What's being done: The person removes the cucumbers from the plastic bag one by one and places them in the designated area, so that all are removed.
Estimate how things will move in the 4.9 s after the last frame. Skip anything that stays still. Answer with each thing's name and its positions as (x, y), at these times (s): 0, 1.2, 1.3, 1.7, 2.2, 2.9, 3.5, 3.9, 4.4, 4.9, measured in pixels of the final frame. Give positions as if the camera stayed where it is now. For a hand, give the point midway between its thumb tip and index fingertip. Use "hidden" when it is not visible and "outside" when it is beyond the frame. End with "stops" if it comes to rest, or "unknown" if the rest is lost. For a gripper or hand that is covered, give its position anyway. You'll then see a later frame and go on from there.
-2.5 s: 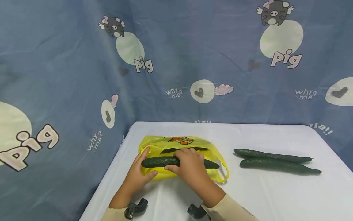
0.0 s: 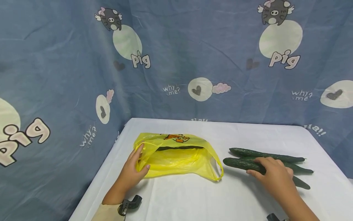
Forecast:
dark green cucumber: (267, 169) (267, 173) (267, 173) (267, 175) (267, 177) stops
right hand: (243, 165) (247, 171) (247, 172) (248, 174) (248, 174) (222, 168) (191, 161) (174, 157) (166, 152) (159, 150)

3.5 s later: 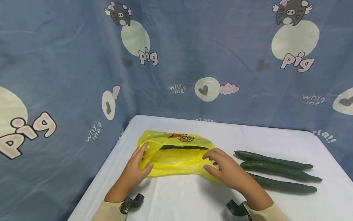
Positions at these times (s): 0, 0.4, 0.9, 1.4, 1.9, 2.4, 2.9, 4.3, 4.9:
bumpy dark green cucumber: (183, 147) (183, 147) (183, 147) (183, 147) (183, 146) (182, 146) (182, 148) (179, 154) (177, 160)
right hand: (196, 162) (179, 157) (170, 151) (163, 149) (165, 147) (165, 146) (165, 145) (169, 152) (169, 158)

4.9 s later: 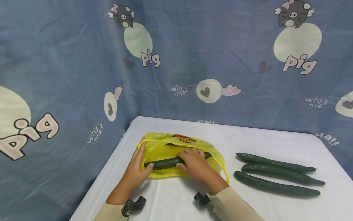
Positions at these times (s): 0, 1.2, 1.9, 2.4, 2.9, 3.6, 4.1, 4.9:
bumpy dark green cucumber: (179, 161) (178, 159) (170, 163) (180, 169) (206, 174) (234, 189) (262, 198) (281, 197)
right hand: (171, 160) (170, 157) (163, 161) (173, 168) (195, 173) (222, 187) (247, 196) (266, 193)

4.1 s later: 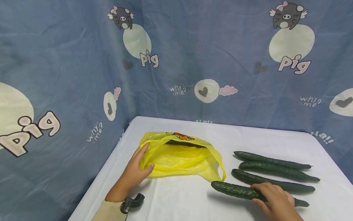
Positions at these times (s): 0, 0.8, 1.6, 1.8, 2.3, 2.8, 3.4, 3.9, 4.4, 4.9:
bumpy dark green cucumber: (259, 195) (277, 193) stops
right hand: (244, 192) (262, 190) (262, 192) (262, 191) (248, 185) (218, 170) (189, 155) (177, 151) (173, 146) (171, 144)

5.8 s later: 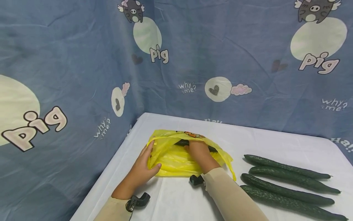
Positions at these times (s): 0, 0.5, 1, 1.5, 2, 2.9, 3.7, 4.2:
smooth dark green cucumber: (194, 145) (192, 147) (191, 147) (189, 151) (188, 152) (184, 155) (172, 162) (169, 167)
right hand: (182, 145) (180, 144) (180, 146) (182, 151) (181, 152) (178, 153) (167, 161) (166, 166)

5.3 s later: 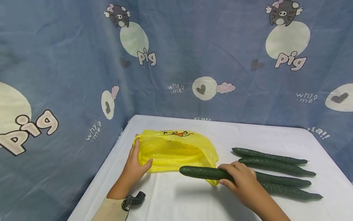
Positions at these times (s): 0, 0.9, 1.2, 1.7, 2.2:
smooth dark green cucumber: (222, 174) (277, 197) (282, 199) (282, 200) hidden
right hand: (213, 174) (261, 195) (268, 197) (268, 198) unknown

